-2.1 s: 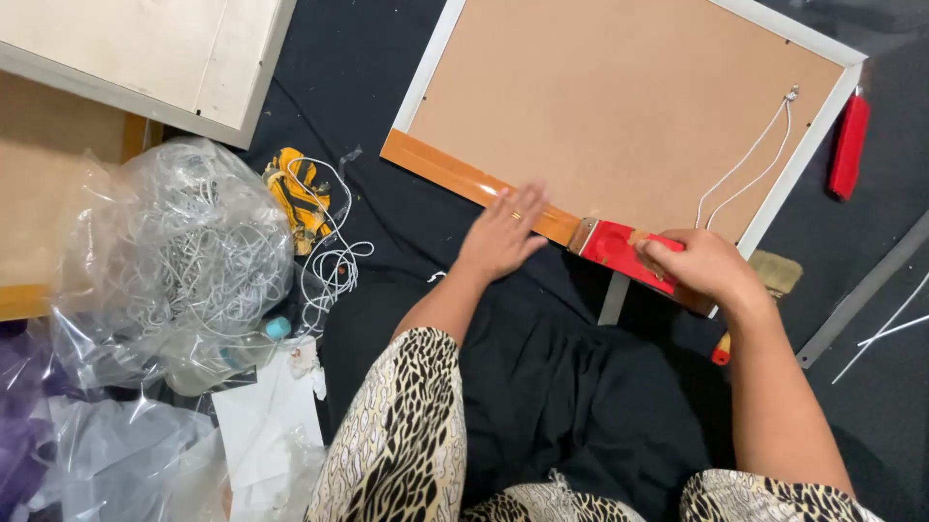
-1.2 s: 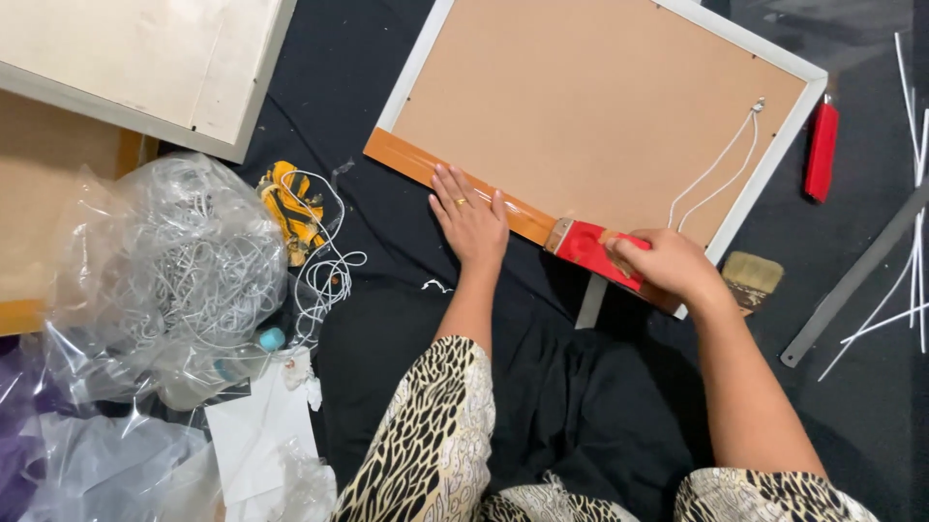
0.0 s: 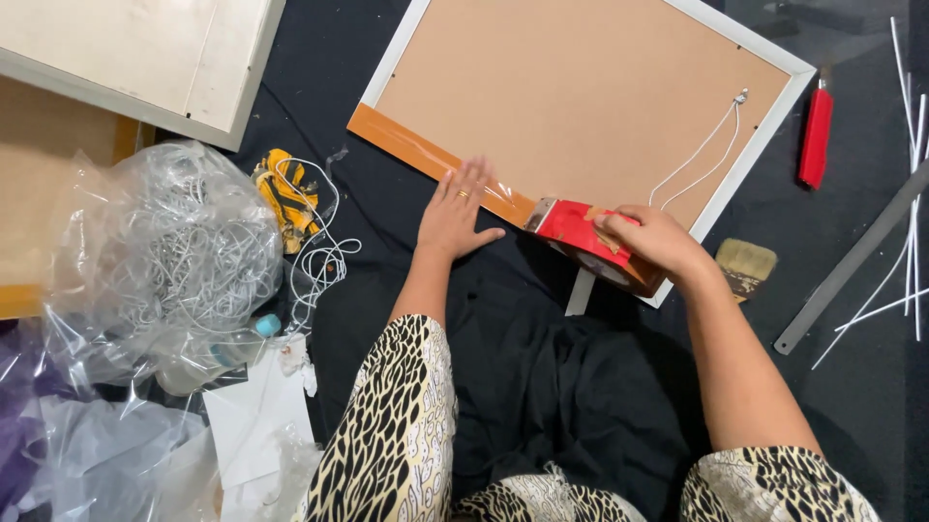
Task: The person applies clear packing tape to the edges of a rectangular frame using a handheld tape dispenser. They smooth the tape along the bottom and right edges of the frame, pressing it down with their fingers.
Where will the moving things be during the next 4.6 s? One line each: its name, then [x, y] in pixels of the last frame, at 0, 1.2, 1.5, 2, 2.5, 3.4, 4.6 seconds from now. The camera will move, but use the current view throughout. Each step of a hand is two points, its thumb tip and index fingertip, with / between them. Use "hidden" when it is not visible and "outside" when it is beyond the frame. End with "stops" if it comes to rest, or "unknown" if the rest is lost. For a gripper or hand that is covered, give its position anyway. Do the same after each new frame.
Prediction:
left hand: [507, 235]/[489, 169] [478, 216]/[448, 150] [454, 215]/[419, 143] [458, 204]/[438, 146] [455, 204]/[442, 148] [461, 204]/[440, 144] [517, 233]/[517, 196]
right hand: [599, 224]/[600, 231] [602, 228]/[604, 231] [628, 220]/[619, 234] [612, 234]/[613, 233] [604, 232]/[607, 233] stops

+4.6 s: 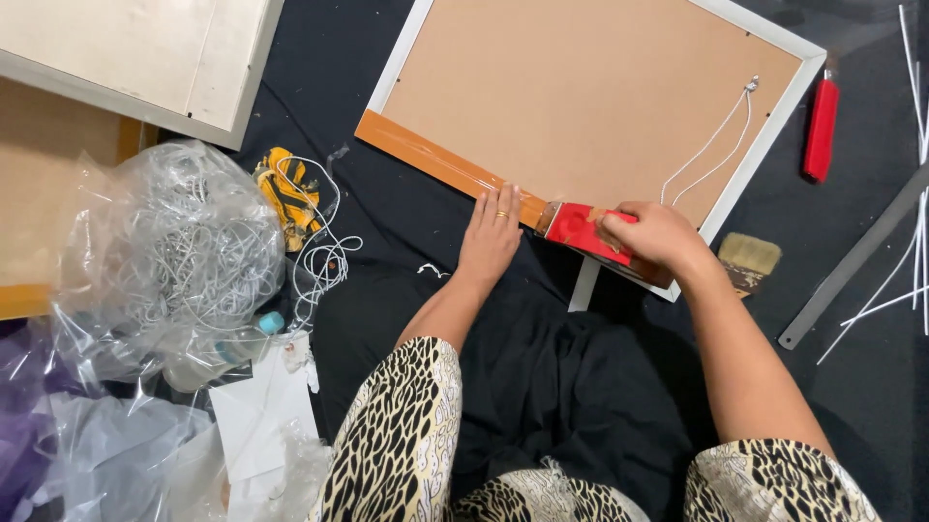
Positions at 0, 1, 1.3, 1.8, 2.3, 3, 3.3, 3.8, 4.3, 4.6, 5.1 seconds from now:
left hand: [518, 227]/[517, 190] [508, 224]/[513, 191] [513, 234]/[490, 171] [511, 235]/[490, 170] [510, 235]/[500, 174] unknown

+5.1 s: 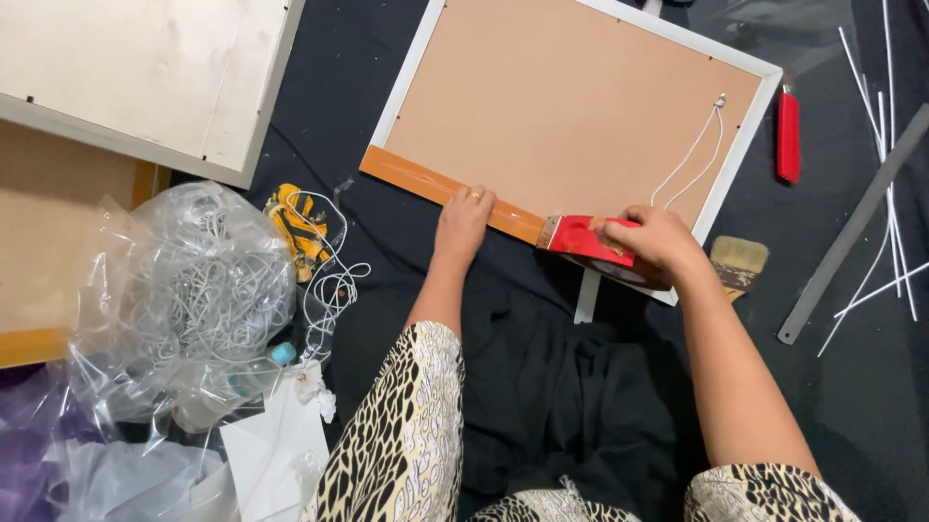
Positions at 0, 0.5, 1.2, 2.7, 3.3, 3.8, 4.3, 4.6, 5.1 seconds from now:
red tape dispenser with brown tape roll: [607, 248] [601, 245] [604, 247] [609, 247] [677, 278] [730, 300] [723, 298] stops
left hand: [490, 205]/[487, 205] [425, 168]/[430, 174] [437, 196]/[402, 166] [562, 271]/[541, 208] stops
right hand: [600, 232]/[613, 235] [601, 231]/[612, 234] [601, 232]/[613, 234] [592, 234]/[610, 233] [693, 276]/[687, 267] [745, 292]/[737, 295] [734, 288]/[729, 295] stops

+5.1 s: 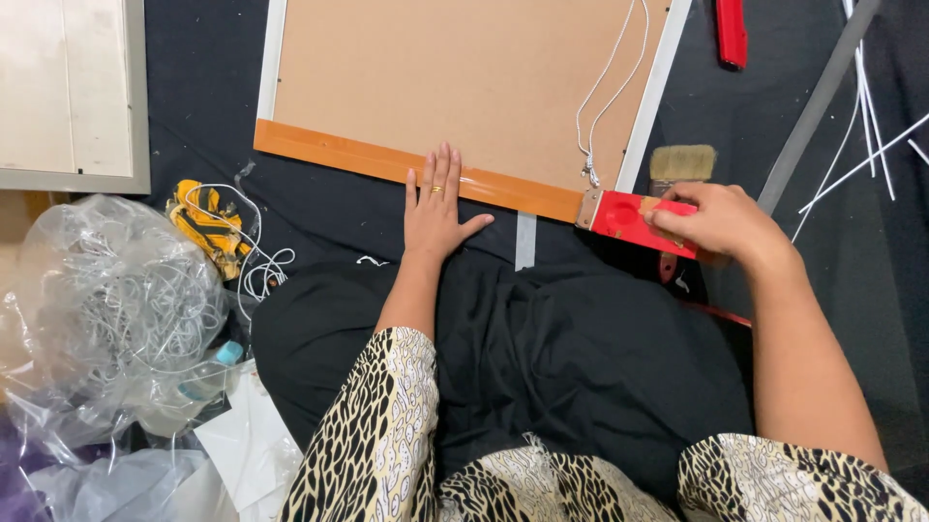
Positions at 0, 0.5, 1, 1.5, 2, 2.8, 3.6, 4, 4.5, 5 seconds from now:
red tape dispenser with brown tape roll: [653, 225] [651, 225] [651, 227] [648, 230] [650, 233] [651, 237] [709, 240] stops
left hand: [494, 217]/[457, 153] [579, 253]/[543, 188] [528, 207]/[491, 167] [589, 248]/[577, 194] [595, 254]/[578, 195] [588, 254]/[574, 196] [591, 248]/[580, 195] stops
right hand: [655, 211]/[663, 219] [652, 211]/[663, 219] [658, 214]/[666, 226] [646, 227]/[659, 220] [648, 226]/[661, 220] [646, 231]/[660, 200] [722, 236]/[710, 216] [719, 237]/[708, 222] stops

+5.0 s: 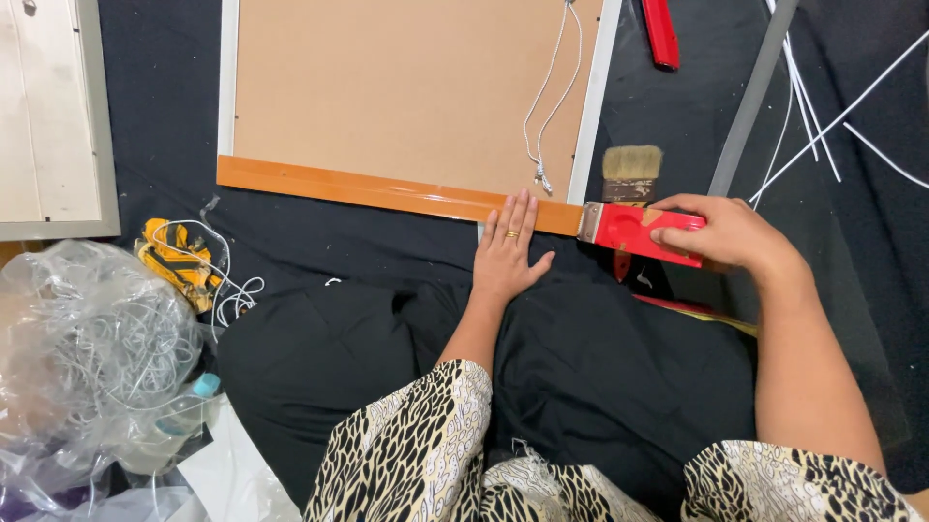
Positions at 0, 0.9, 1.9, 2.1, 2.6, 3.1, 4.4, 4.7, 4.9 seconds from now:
red utility knife: [659, 23] [659, 23] [659, 23] [659, 23] [659, 23] outside [645, 190] [623, 223] [601, 248]
left hand: [553, 250]/[535, 200] [578, 259]/[585, 216] [583, 265]/[582, 220] [583, 267]/[582, 221] [588, 272]/[582, 221] [592, 273]/[585, 222] [663, 224]/[706, 194] [700, 233]/[709, 230] [687, 272]/[721, 219]
right hand: [660, 231]/[654, 215] [653, 229]/[649, 211] [661, 227]/[659, 215] [666, 227]/[664, 213] [668, 233]/[672, 218] [664, 26]/[676, 11] [609, 228]/[610, 220] [607, 248]/[616, 232] [608, 259]/[622, 241]

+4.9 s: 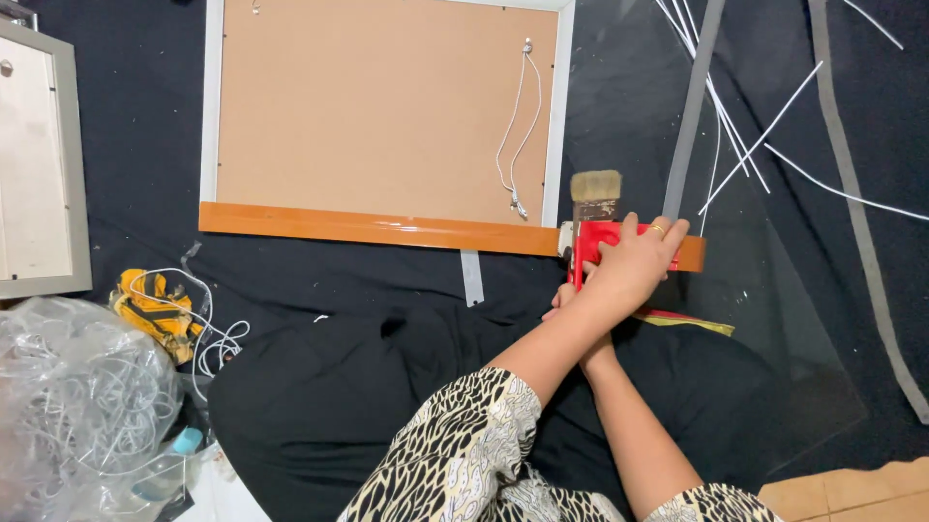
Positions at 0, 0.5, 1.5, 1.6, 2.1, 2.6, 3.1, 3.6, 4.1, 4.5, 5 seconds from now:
red tape dispenser with brown tape roll: [633, 245] [638, 248] [641, 248] [641, 249] [639, 248] [638, 246] [644, 243] [651, 175] [462, 149] [461, 170] [464, 181]
red utility knife: [578, 261] [568, 265] [571, 266] [570, 266] [570, 272] [570, 279] [556, 304] [597, 274] [644, 192] stops
left hand: [656, 277]/[679, 227] [660, 283]/[684, 232] [663, 268]/[692, 233] [662, 270]/[691, 232] [661, 270]/[691, 232] [663, 262]/[691, 229] [679, 261]/[698, 238] [642, 203]/[658, 194] [462, 183]/[467, 172] [466, 203]/[470, 199] [486, 248]/[498, 223]
right hand: [584, 273]/[594, 254] [561, 285]/[576, 256] [565, 288]/[574, 251] [569, 287]/[576, 252] [570, 287]/[584, 257] [558, 277]/[587, 272] [573, 281]/[608, 271] [591, 261]/[629, 246] [570, 232]/[572, 244] [564, 253]/[560, 252] [550, 242]/[560, 239]

